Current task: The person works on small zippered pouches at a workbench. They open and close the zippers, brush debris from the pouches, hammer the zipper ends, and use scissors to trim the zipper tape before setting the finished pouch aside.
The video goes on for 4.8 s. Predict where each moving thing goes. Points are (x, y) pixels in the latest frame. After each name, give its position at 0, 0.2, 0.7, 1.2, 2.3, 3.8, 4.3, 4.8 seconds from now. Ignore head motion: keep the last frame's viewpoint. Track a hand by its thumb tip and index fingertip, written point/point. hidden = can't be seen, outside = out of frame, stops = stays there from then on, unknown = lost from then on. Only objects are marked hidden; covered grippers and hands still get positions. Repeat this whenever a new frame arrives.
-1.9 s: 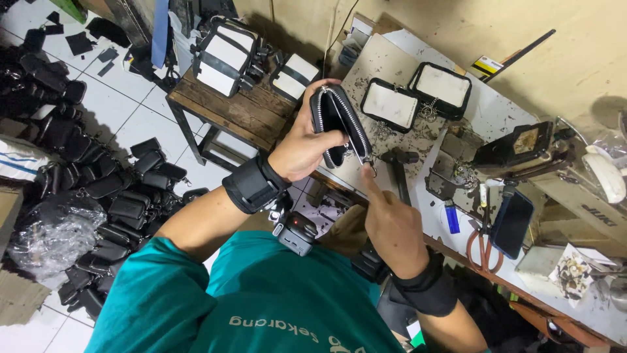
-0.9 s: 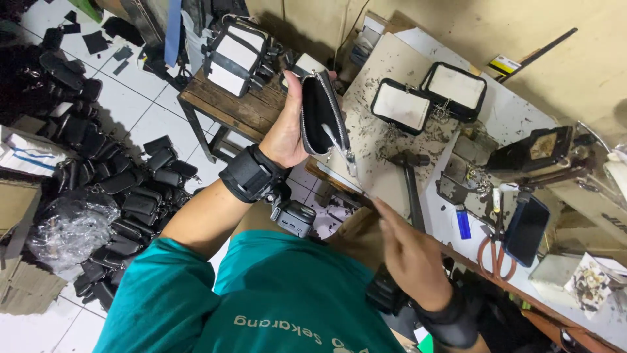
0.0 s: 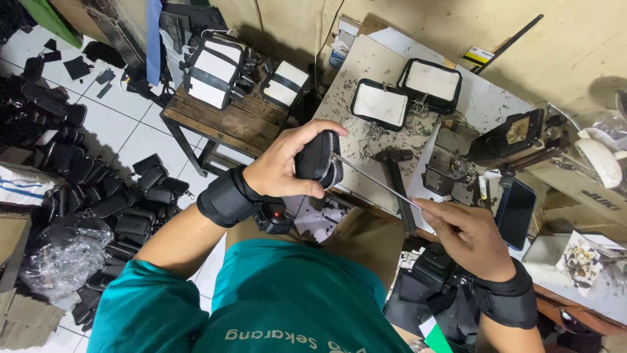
black zippered pouch: (319, 159) (321, 166) (322, 173) (327, 176) (329, 128) (355, 139) (352, 145) (363, 153)
long thin metal rod tool: (376, 182) (379, 185) (379, 192) (381, 197) (384, 174) (350, 91) (345, 113) (400, 98)
left hand: (326, 199)/(345, 128) (322, 210)/(347, 137) (318, 212)/(349, 147) (321, 216)/(354, 152) (347, 108)/(344, 96) (369, 105)/(351, 118) (359, 107)/(357, 129) (366, 186)/(375, 129)
right hand: (428, 214)/(411, 194) (427, 213)/(409, 196) (434, 222)/(420, 204) (433, 223)/(419, 206) (437, 203)/(421, 189) (375, 142)/(387, 153) (367, 164)/(377, 163) (385, 151)/(380, 146)

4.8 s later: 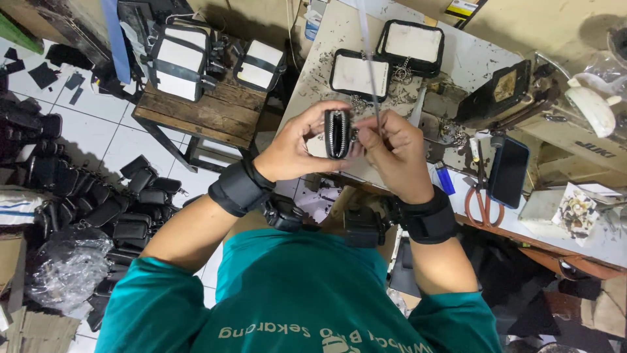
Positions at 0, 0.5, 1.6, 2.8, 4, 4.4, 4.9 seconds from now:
black zippered pouch: (338, 133) (315, 129) (316, 144) (326, 165) (324, 141) (321, 137) (311, 126)
long thin metal rod tool: (370, 69) (376, 148) (379, 146) (381, 165) (375, 174) (368, 172) (429, 160)
left hand: (346, 168)/(348, 106) (322, 149)/(323, 96) (320, 167)/(332, 123) (325, 189)/(348, 128) (333, 176)/(344, 123) (334, 170)/(337, 130) (321, 147)/(327, 99)
right hand: (360, 128)/(356, 124) (418, 182)/(414, 171) (434, 189)/(419, 162) (432, 192)/(416, 177) (423, 195)/(408, 180) (418, 200)/(410, 179) (445, 193)/(443, 178)

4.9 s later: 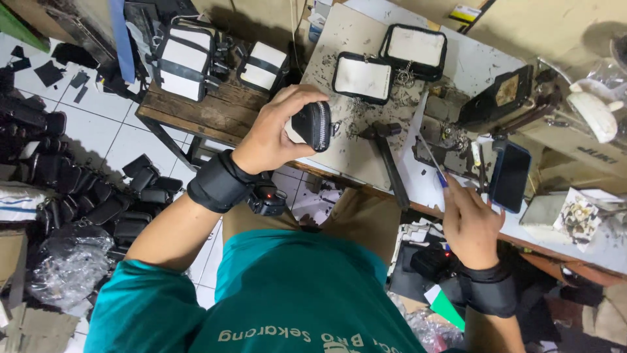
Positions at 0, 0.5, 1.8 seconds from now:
black zippered pouch: (313, 126) (337, 147) (352, 143)
left hand: (324, 147)/(330, 98) (339, 156)/(357, 123) (353, 148)/(369, 129)
right hand: (449, 194)/(447, 178) (433, 199)/(440, 177) (432, 176)/(441, 163)

